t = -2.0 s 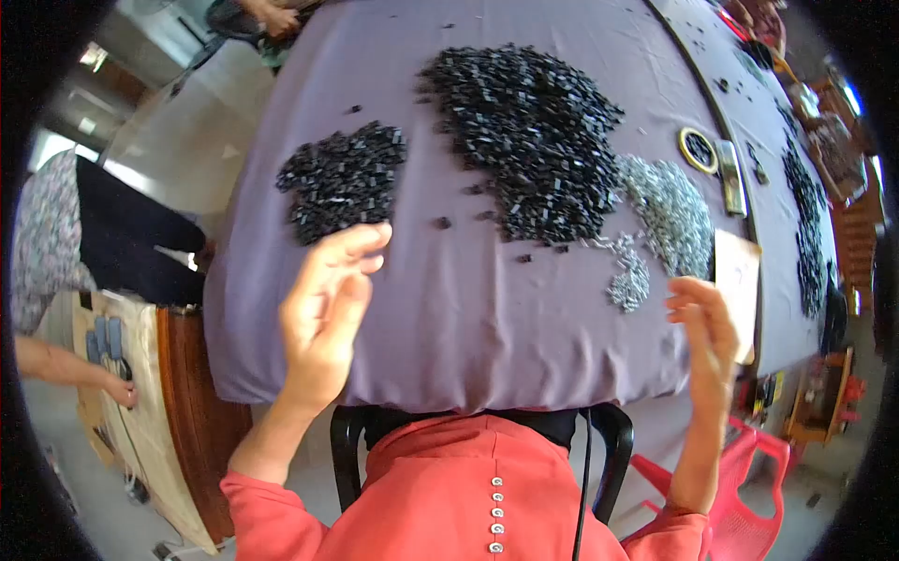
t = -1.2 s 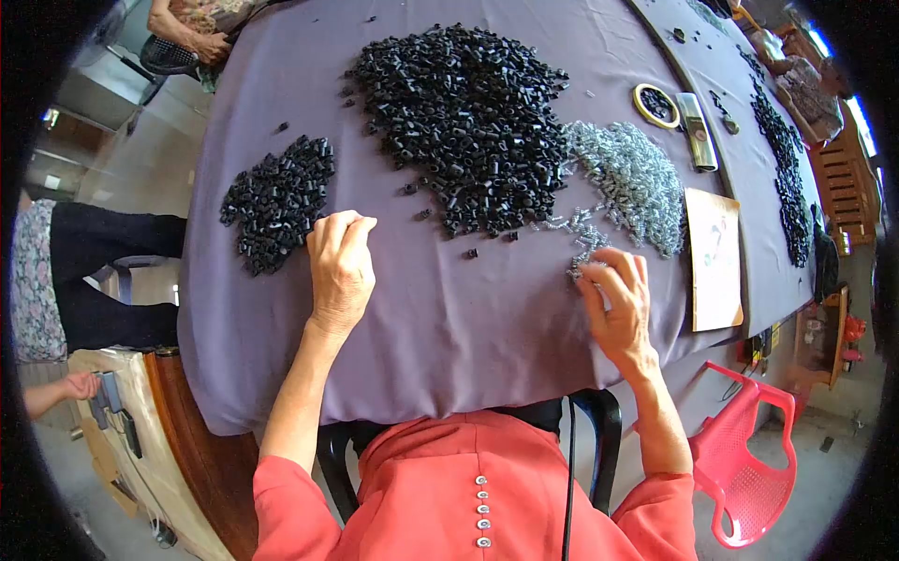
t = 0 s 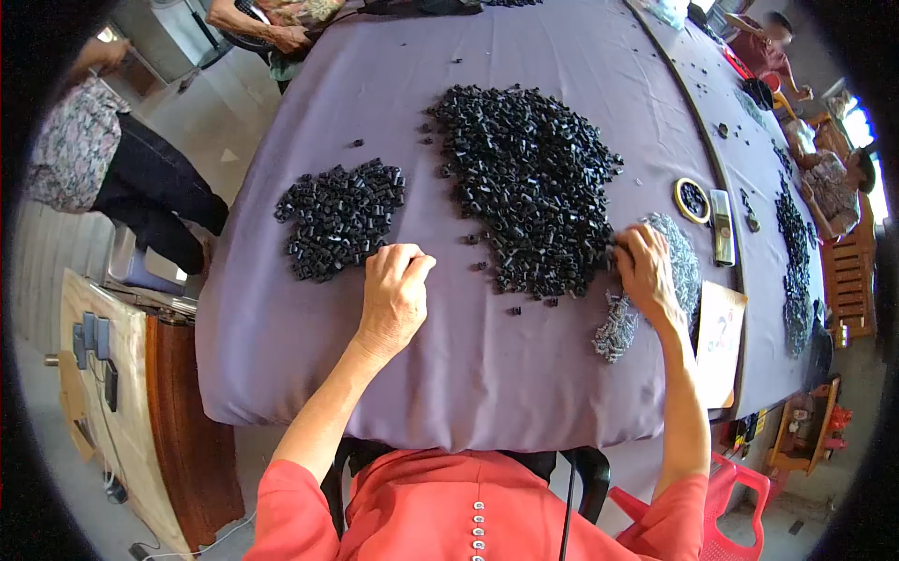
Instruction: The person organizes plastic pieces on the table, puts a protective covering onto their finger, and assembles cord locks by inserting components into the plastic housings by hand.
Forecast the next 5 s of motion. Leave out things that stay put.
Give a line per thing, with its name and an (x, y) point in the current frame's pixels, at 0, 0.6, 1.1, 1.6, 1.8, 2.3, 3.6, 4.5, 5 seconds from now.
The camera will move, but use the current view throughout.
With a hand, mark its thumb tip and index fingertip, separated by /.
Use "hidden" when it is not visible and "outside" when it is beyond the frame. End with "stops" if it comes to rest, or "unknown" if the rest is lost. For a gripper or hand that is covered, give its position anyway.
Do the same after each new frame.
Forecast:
large pile of black plastic pieces: (531, 182) (526, 183) (530, 189) (526, 218) (520, 211) (517, 216) (519, 219) (502, 203) (485, 192)
left hand: (422, 275)/(431, 263) (440, 223)/(451, 203) (488, 113)/(465, 90) (513, 177)/(506, 148) (507, 148)/(503, 132) (501, 92)/(482, 73) (491, 251)/(483, 204) (483, 238)/(471, 199) (475, 239)/(468, 199)
right hand: (624, 252)/(625, 240) (595, 140)/(609, 128) (576, 122)/(577, 112) (533, 175)/(531, 154) (537, 153)/(532, 141) (526, 85)/(526, 81) (525, 138)/(517, 132) (474, 102)/(468, 107) (436, 70)/(437, 64)

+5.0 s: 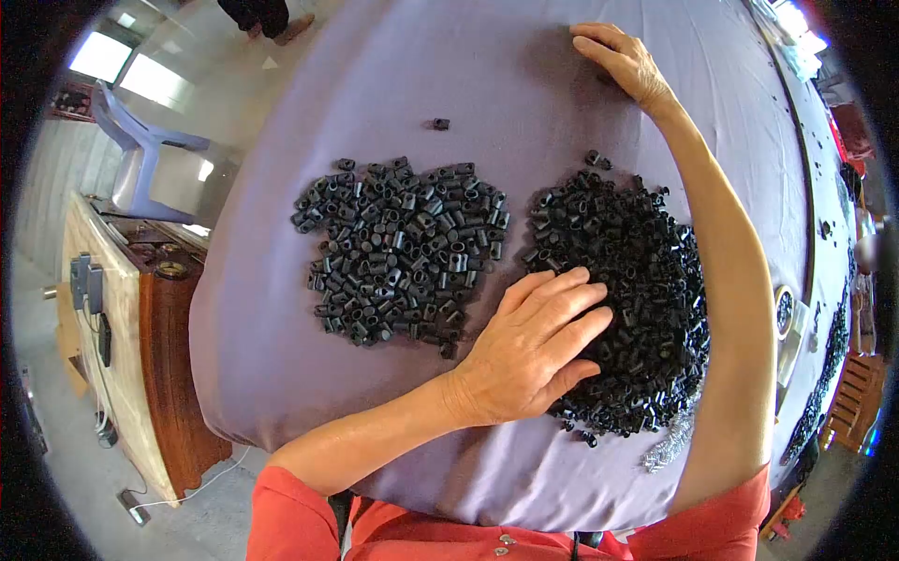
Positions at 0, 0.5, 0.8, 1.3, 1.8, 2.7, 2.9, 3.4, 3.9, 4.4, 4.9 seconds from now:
large pile of black plastic pieces: (625, 295) (624, 323) (621, 298) (623, 311) (623, 322) stops
black cord lock housing: hidden hidden hidden hidden (526, 469) (526, 469) (529, 471) (536, 475) (583, 484) (607, 492) (615, 480)
small metal spring: hidden hidden hidden hidden hidden hidden hidden (640, 475) (631, 482) (617, 493) (621, 490)
left hand: (597, 374)/(608, 313) (599, 371)/(617, 323) (598, 370)/(624, 341) (578, 423)/(623, 413) (582, 434)/(614, 427) (540, 480)/(546, 481) (530, 489)/(539, 491) (533, 486)/(537, 485) (565, 495)/(582, 491) (605, 506)/(608, 501) (615, 493)/(608, 486)
right hand: (580, 42)/(576, 31) (642, 284)/(631, 251) (618, 379)/(648, 332) (662, 400)/(676, 385) (622, 440)/(649, 398) (649, 482)/(651, 479) (648, 478)/(650, 476) (647, 480)/(651, 477) (635, 484)/(639, 480) (616, 500)/(622, 491) (621, 496)/(631, 491)

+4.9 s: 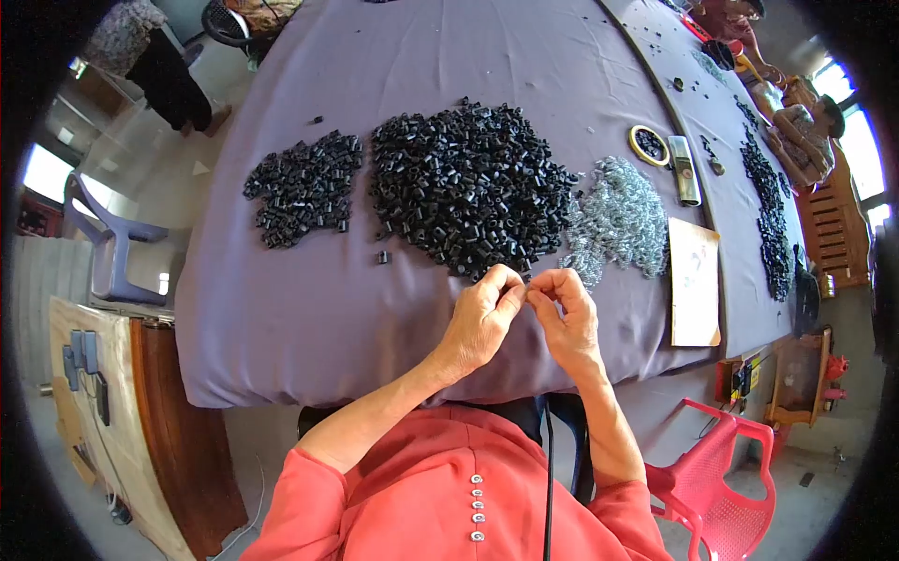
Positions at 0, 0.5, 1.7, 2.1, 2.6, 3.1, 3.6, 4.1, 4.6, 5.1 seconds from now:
black cord lock housing: (521, 286) (553, 270) (484, 283) (483, 283) (488, 294) (487, 287) (410, 224) (382, 204) stops
small metal spring: (527, 286) (572, 271) (486, 287) (482, 286) hidden hidden hidden hidden hidden hidden
left hand: (520, 289)/(516, 292) (557, 271)/(548, 272) (473, 280)/(478, 268) (471, 278)/(477, 277) (477, 289)/(485, 290) (477, 274)/(485, 279) (394, 215)/(407, 211) (367, 197)/(377, 195) (373, 198)/(383, 196) (373, 195)/(384, 192)
right hand: (534, 295)/(538, 284) (580, 283)/(582, 273) (495, 294)/(503, 278) (489, 298)/(495, 290) (489, 308)/(499, 286) (496, 303)/(500, 286) (537, 234)/(538, 226) (534, 140)/(535, 134) (482, 93)/(484, 92) (476, 100)/(476, 97)

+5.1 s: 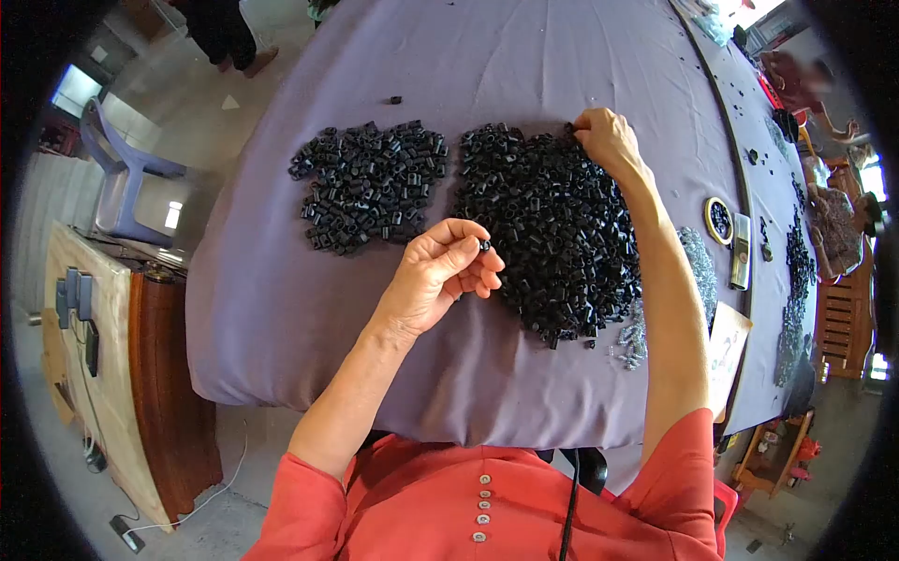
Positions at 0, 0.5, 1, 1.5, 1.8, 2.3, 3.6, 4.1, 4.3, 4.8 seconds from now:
black cord lock housing: (483, 245) (490, 256) (506, 272) (514, 291) (532, 314) (551, 354) (554, 363) stops
black cord lock plunger: (570, 129) (551, 181) (515, 271) (518, 291) hidden hidden hidden hidden hidden hidden
left hand: (473, 237)/(485, 234) (480, 246)/(491, 246) (497, 263)/(506, 262) (514, 286)/(519, 286) (529, 308)/(533, 309) (548, 350)/(552, 351) (554, 360)/(558, 344) stops
right hand: (579, 130)/(579, 126) (588, 119)/(593, 118) (518, 269)/(521, 269) (518, 288)/(527, 293) (533, 314)/(541, 322) (549, 354)/(557, 360) (538, 367)/(542, 354) (548, 369)/(543, 361) (547, 366)/(545, 355) (538, 372)/(539, 354)

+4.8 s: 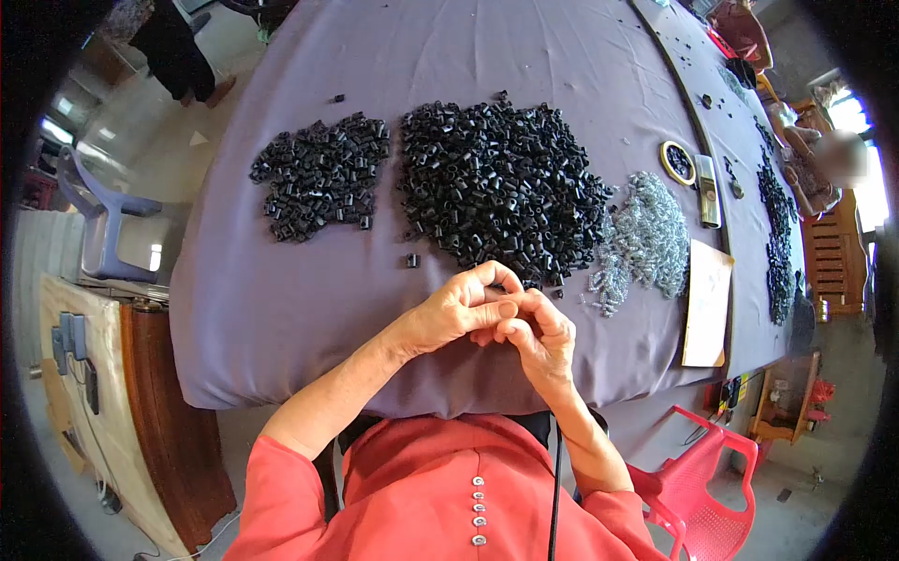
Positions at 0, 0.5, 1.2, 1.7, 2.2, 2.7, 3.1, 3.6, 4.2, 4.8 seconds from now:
black cord lock housing: (518, 311) (492, 315) hidden hidden (326, 292) stops
black cord lock housing: (412, 261) (412, 261) (412, 261) (412, 261) (412, 261) (411, 256) (466, 289) (488, 295) (490, 306) (477, 295)
left hand: (516, 305)/(518, 294) (492, 318)/(491, 320) (332, 283)/(325, 282) (330, 280)/(321, 281) (322, 276)/(315, 278) (415, 264)/(406, 254) (466, 296)/(461, 282) (483, 304)/(484, 291) (483, 315)/(487, 303) (472, 305)/(474, 294)
right hand: (499, 320)/(498, 303) (499, 348)/(500, 324) (669, 265)/(664, 253) (629, 145)/(631, 142) (630, 137)/(633, 140) (571, 288)/(569, 284) (519, 314)/(515, 307) (505, 302)/(506, 289) (501, 310)/(501, 292) (479, 300)/(483, 275)

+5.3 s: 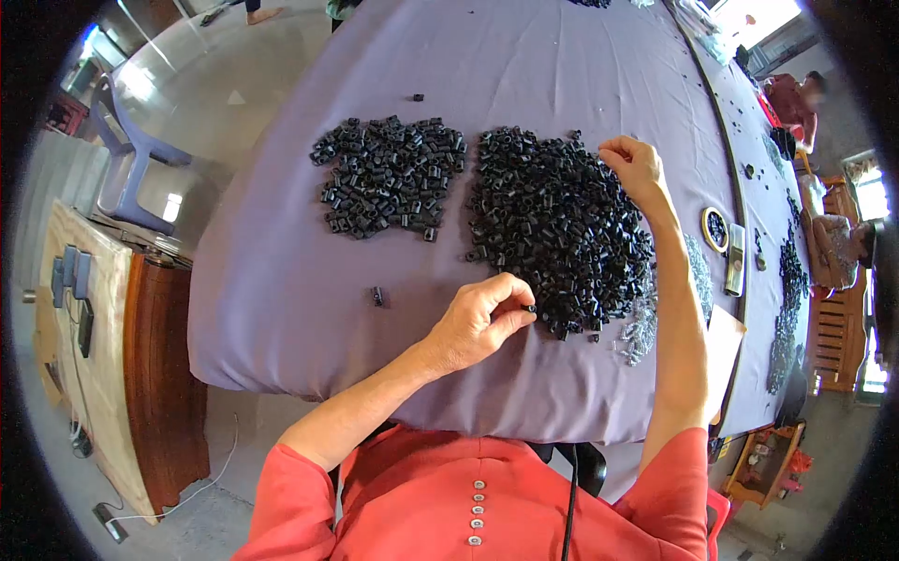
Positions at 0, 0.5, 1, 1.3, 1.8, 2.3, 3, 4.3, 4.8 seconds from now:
black cord lock housing: (531, 309) (531, 311) (531, 310) (527, 302) (526, 302) (531, 314) (536, 325) (533, 354) (530, 351)
black cord lock plunger: hidden hidden (578, 136) (571, 177) (538, 307) (540, 320) (539, 328) hidden hidden
left hand: (531, 316)/(527, 306) (530, 319)/(526, 304) (530, 318)/(527, 306) (525, 312)/(525, 300) (528, 311)/(528, 299) (530, 323)/(536, 313) (532, 328)/(537, 324) (529, 357)/(533, 356) (528, 352)/(531, 353)
right hand: (603, 153)/(603, 148) (591, 161)/(591, 154) (587, 140)/(587, 136) (595, 138)/(595, 134) (541, 314)/(540, 304) (545, 325)/(543, 312) (543, 333)/(544, 323) (523, 365)/(540, 364) (523, 363)/(540, 359)

